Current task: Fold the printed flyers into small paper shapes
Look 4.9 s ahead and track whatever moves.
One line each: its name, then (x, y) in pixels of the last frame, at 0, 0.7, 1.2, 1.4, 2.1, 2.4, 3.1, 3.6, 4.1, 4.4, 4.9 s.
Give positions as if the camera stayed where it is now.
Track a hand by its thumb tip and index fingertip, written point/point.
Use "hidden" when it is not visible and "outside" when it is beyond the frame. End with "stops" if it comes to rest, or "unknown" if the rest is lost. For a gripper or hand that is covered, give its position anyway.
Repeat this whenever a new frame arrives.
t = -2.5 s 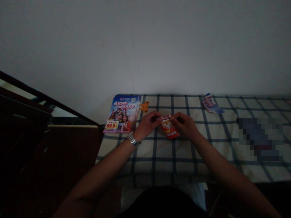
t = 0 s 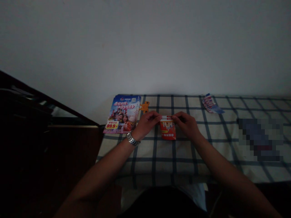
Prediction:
red and white printed flyer: (168, 128) (168, 131) (166, 133) (165, 135) (166, 130) (166, 131) (166, 132) (167, 131) (166, 130) (167, 129) (167, 127)
right hand: (172, 117)/(173, 120) (171, 119)/(171, 122) (169, 122)/(170, 124) (168, 124)/(168, 124) (171, 119)/(171, 122) (170, 120)/(171, 122) (169, 121)/(170, 123) (171, 120)/(171, 122) (171, 119)/(171, 121) (172, 118)/(172, 121) (173, 117)/(173, 120)

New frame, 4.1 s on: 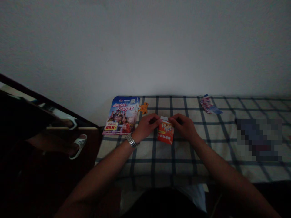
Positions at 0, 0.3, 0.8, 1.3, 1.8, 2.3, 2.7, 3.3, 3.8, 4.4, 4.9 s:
red and white printed flyer: (165, 131) (166, 130) (166, 128) (167, 128) (167, 126) (168, 126) (168, 124) (169, 122) (170, 122) (170, 119) (167, 119)
left hand: (162, 120)/(160, 123) (162, 120)/(160, 122) (162, 120)/(161, 123) (163, 120)/(162, 122) (164, 121)/(162, 123) (163, 122)/(163, 122) (163, 122)/(162, 124) (163, 122)/(163, 123) (164, 121)/(162, 123) (162, 121)/(161, 123) (159, 118)/(159, 117)
right hand: (170, 120)/(170, 122) (171, 119)/(171, 121) (172, 118)/(172, 120) (172, 117)/(172, 120) (174, 116)/(174, 119) (174, 115)/(174, 118) (176, 115)/(175, 117) (177, 113)/(177, 116) (178, 113)/(178, 115) (180, 112)/(179, 114) (177, 114)/(177, 116)

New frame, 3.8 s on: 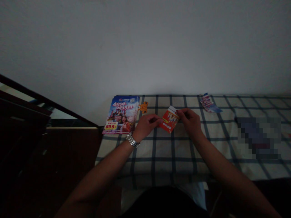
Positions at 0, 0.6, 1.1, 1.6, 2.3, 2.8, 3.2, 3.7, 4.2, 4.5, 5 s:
red and white printed flyer: (170, 121) (170, 118) (167, 118) (163, 122) (163, 124) (163, 125) (163, 125) (163, 124) (164, 122) stops
left hand: (163, 120)/(162, 122) (162, 120)/(161, 122) (159, 117)/(159, 116) (159, 117)/(159, 119) (160, 125)/(165, 120) (161, 127)/(165, 121) (162, 128)/(166, 121) (163, 128)/(167, 121) (167, 134)/(167, 123) (165, 129)/(167, 122) (164, 126)/(165, 121)
right hand: (178, 112)/(178, 114) (180, 111)/(179, 113) (177, 112)/(177, 115) (172, 116)/(172, 118) (171, 120)/(169, 117) (169, 121)/(165, 114) (169, 121)/(164, 114) (169, 121)/(165, 115) (169, 121)/(166, 114) (171, 119)/(167, 115) (174, 117)/(173, 118)

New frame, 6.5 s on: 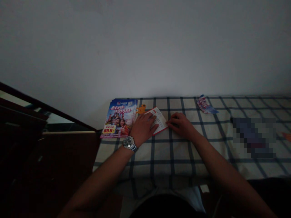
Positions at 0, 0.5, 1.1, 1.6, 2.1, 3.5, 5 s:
red and white printed flyer: (157, 121) (160, 121) (158, 118) (156, 115) (157, 115) (162, 119) (162, 118)
left hand: (158, 125)/(157, 117) (154, 127)/(164, 121) (161, 130)/(166, 123) (158, 127)/(161, 119) (156, 125)/(160, 119) (164, 136)/(166, 132) (164, 136)/(169, 131)
right hand: (169, 125)/(167, 124) (171, 121)/(166, 117) (169, 123)/(166, 117) (169, 123)/(166, 119) (171, 124)/(166, 119) (170, 120)/(169, 119) (169, 118)/(170, 118)

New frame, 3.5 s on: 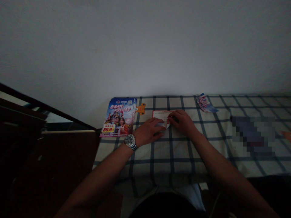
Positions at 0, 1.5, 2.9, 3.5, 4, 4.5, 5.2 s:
right hand: (170, 118)/(169, 118) (168, 117)/(170, 117) (168, 117)/(169, 116) (168, 117)/(169, 116) (168, 117)/(169, 116) (168, 116)/(169, 116) (171, 131)/(167, 127)

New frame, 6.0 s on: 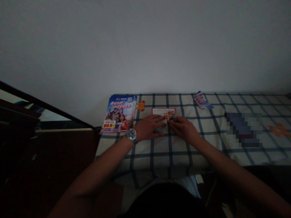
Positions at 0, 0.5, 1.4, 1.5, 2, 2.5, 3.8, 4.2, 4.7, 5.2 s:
right hand: (171, 126)/(167, 123) (172, 125)/(168, 122) (174, 121)/(171, 119) (175, 121)/(172, 118) (178, 118)/(175, 116) (176, 122)/(172, 118) (174, 126)/(168, 120) (176, 124)/(171, 118) (177, 123)/(172, 116) (177, 122)/(173, 115)

